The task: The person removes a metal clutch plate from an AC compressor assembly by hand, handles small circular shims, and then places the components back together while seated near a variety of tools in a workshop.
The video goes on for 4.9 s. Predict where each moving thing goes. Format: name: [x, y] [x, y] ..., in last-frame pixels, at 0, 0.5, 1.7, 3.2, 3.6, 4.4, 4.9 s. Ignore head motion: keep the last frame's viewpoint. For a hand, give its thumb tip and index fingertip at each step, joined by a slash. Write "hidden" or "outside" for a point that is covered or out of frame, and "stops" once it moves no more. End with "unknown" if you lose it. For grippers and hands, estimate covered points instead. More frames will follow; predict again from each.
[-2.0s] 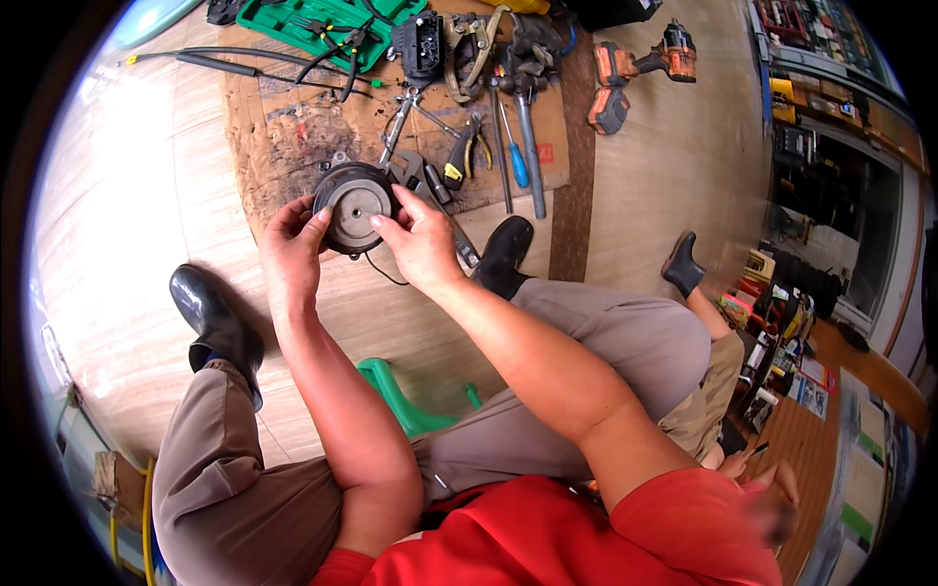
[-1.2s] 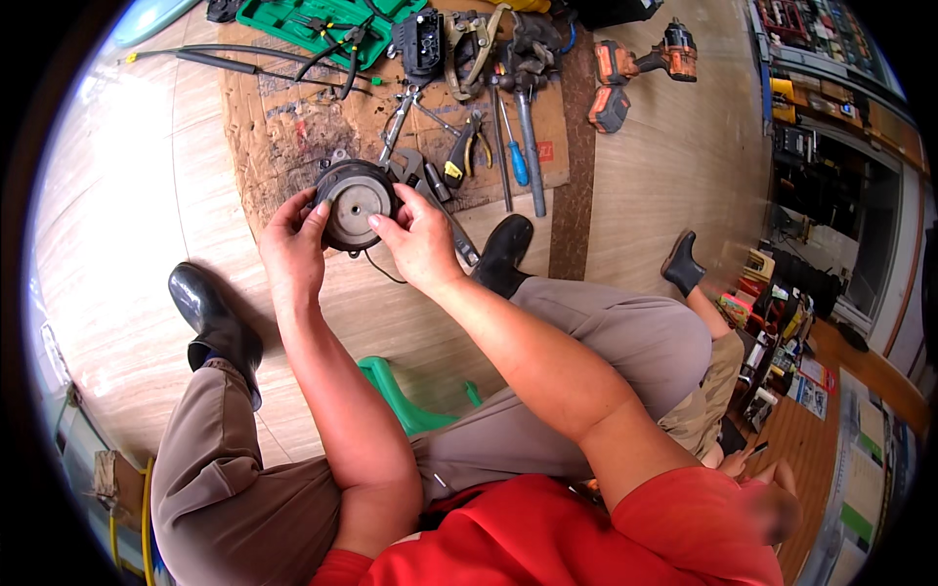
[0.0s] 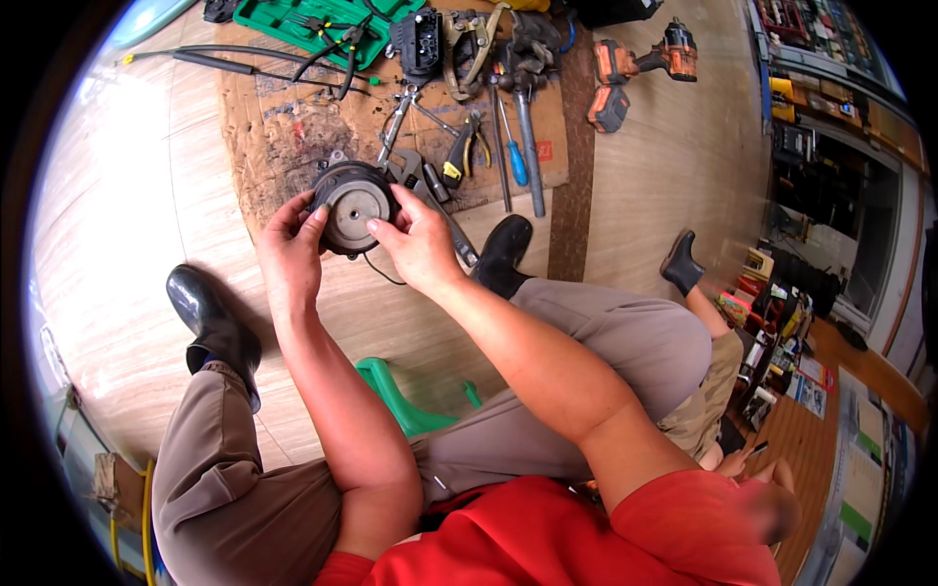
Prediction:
round metal clutch plate: [355, 214] [384, 204] [446, 178] [452, 174] [446, 178] [443, 177] [450, 188]
left hand: [321, 208]/[315, 192] [318, 199]/[332, 176] [354, 217]/[348, 199] [311, 197]/[310, 191] [349, 217]/[348, 200] [288, 197]/[287, 201] [391, 215]/[383, 220]
right hand: [370, 226]/[394, 186] [413, 203]/[391, 184] [445, 178]/[386, 180] [453, 172]/[390, 176] [444, 178]/[384, 177] stops

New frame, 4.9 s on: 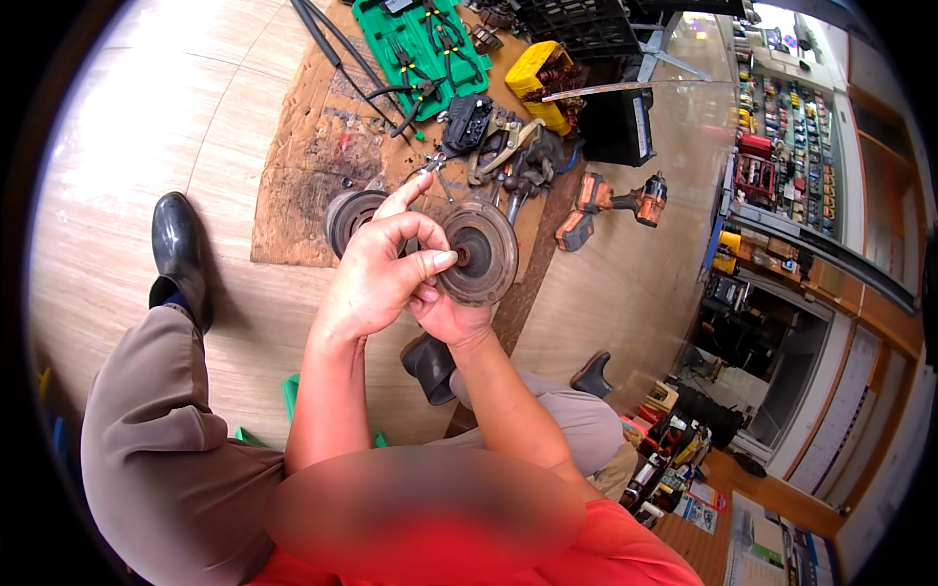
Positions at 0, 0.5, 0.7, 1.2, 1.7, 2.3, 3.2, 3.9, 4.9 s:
round metal clutch plate: [473, 253] [470, 254] [471, 255] [476, 249] [472, 247] [466, 251] [459, 248] [406, 236] [370, 238]
left hand: [445, 254]/[436, 255] [453, 258]/[438, 254] [456, 263]/[443, 255] [452, 248]/[449, 244] [451, 251]/[446, 245] [454, 249]/[438, 247] [366, 190]/[382, 191] [378, 227]/[387, 213] [342, 226]/[337, 212]
right hand: [469, 244]/[433, 248] [464, 252]/[422, 236] [465, 254]/[427, 240] [474, 244]/[438, 247] [469, 246]/[427, 229] [462, 247]/[420, 231] [460, 251]/[413, 231] [421, 246]/[401, 227] [380, 256]/[399, 232]

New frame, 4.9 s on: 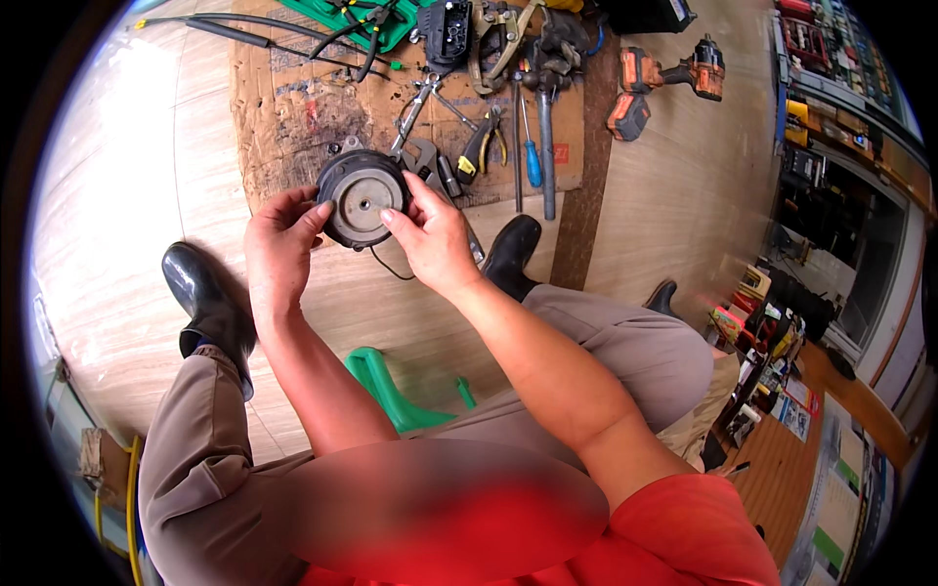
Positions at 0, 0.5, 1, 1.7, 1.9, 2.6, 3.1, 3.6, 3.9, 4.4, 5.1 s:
round metal clutch plate: [365, 204] [365, 204] [367, 203] [365, 203] [366, 204] [365, 204] [365, 203] [439, 190] [458, 191] [454, 168] [458, 174]
left hand: [324, 206]/[318, 191] [324, 203]/[321, 191] [326, 202]/[321, 189] [328, 202]/[321, 189] [328, 201]/[321, 188] [325, 204]/[322, 190] [325, 203]/[322, 192] [372, 187]/[392, 173] [294, 178]/[309, 177] [371, 206]/[361, 186] [375, 201]/[367, 193]
right hand: [383, 218]/[402, 181] [384, 218]/[401, 182] [385, 217]/[404, 181] [385, 218]/[404, 182] [384, 217]/[403, 180] [385, 218]/[404, 178] [385, 217]/[402, 178] [441, 193]/[407, 173] [456, 187]/[397, 181] [456, 174]/[400, 165] [465, 178]/[405, 165]

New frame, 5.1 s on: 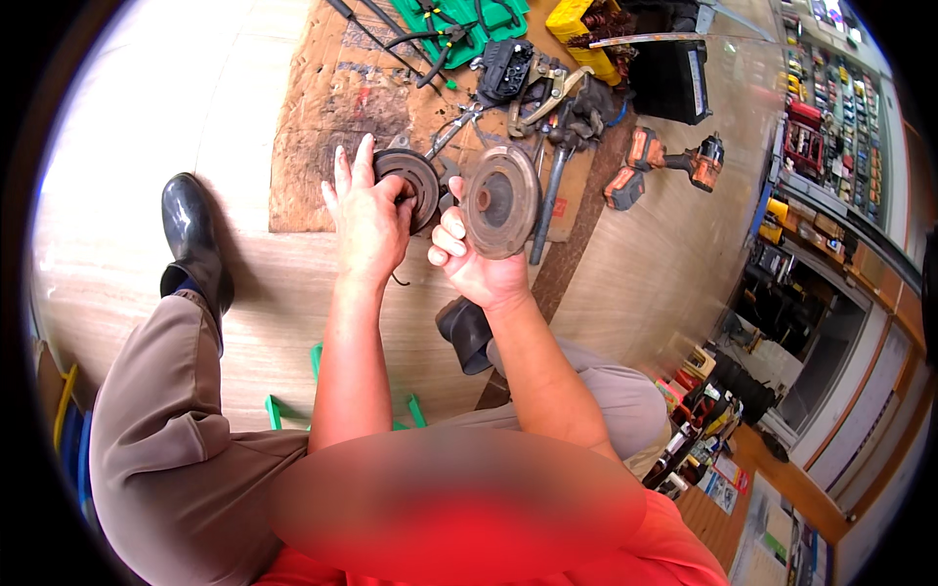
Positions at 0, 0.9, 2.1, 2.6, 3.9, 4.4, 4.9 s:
round metal clutch plate: [500, 202] [500, 214] [503, 209] [501, 214] [516, 218] [506, 215] [497, 214]
left hand: [405, 202]/[400, 193] [480, 213]/[469, 210] [492, 215]/[478, 203] [486, 215]/[481, 203] [509, 223]/[506, 207] [494, 213]/[496, 206] [441, 169]/[465, 175]
right hand: [507, 207]/[454, 179] [489, 203]/[455, 212] [496, 198]/[454, 195] [492, 206]/[450, 207] [511, 210]/[476, 190] [505, 210]/[468, 195] [495, 211]/[451, 202]

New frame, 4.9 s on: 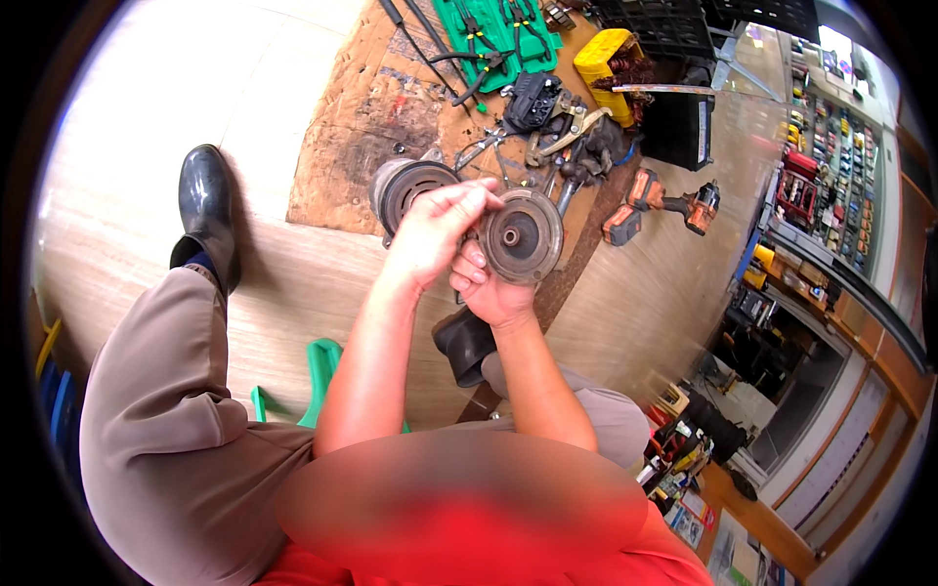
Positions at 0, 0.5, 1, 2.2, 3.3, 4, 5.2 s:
round metal clutch plate: [520, 236] [514, 231] [508, 236] [484, 223] [326, 184] [330, 189] [341, 187]
left hand: [479, 188]/[498, 196] [479, 230]/[479, 222] [495, 242]/[498, 229] [440, 192]/[454, 190] [272, 166]/[338, 130] [279, 172]/[327, 140] [291, 169]/[345, 137]
right hand: [518, 234]/[479, 219] [514, 233]/[473, 223] [507, 234]/[475, 233] [495, 221]/[467, 203] [430, 142]/[433, 136] [424, 147]/[430, 141] [468, 137]/[470, 137]

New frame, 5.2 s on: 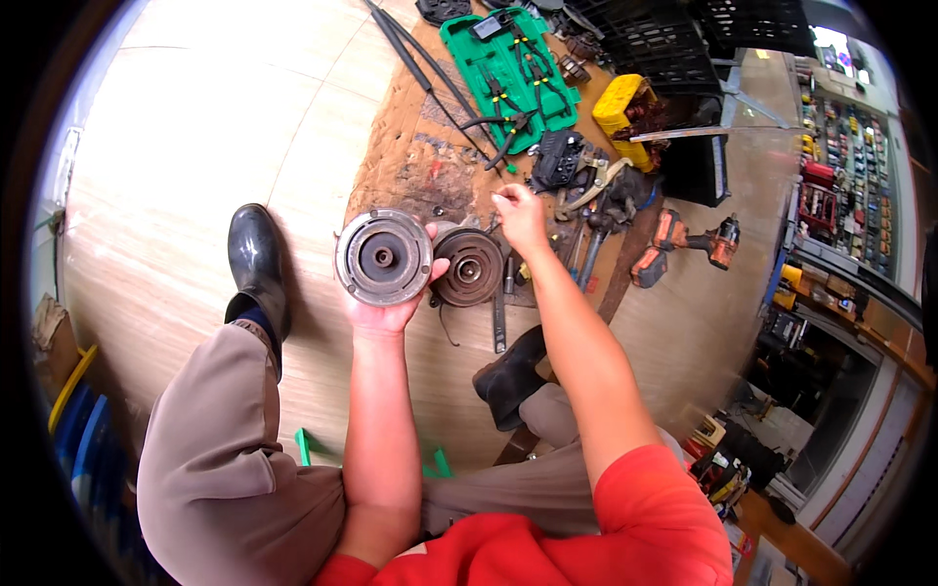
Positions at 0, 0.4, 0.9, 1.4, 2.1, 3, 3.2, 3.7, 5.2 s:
round metal clutch plate: [384, 256] [477, 287] [502, 306] [508, 303] [519, 317] [520, 325] [520, 324] [516, 324] [504, 301]
small circular metal shim: hidden [581, 309] [535, 329] [535, 315] [531, 328] [530, 334] [527, 335] [526, 333] hidden
left hand: [336, 240]/[384, 211] [423, 243]/[498, 236] [458, 258]/[515, 259] [478, 261]/[518, 264] [496, 266]/[535, 281] [508, 279]/[534, 288] [507, 279]/[534, 288] [498, 273]/[533, 288] [470, 258]/[510, 262]
right hand: [493, 196]/[496, 195] [587, 315]/[587, 310] [539, 335]/[542, 331] [538, 321]/[537, 317] [536, 334]/[537, 332] [533, 342]/[542, 339] [533, 340]/[543, 339] [531, 337]/[537, 337] [531, 337]/[525, 309]

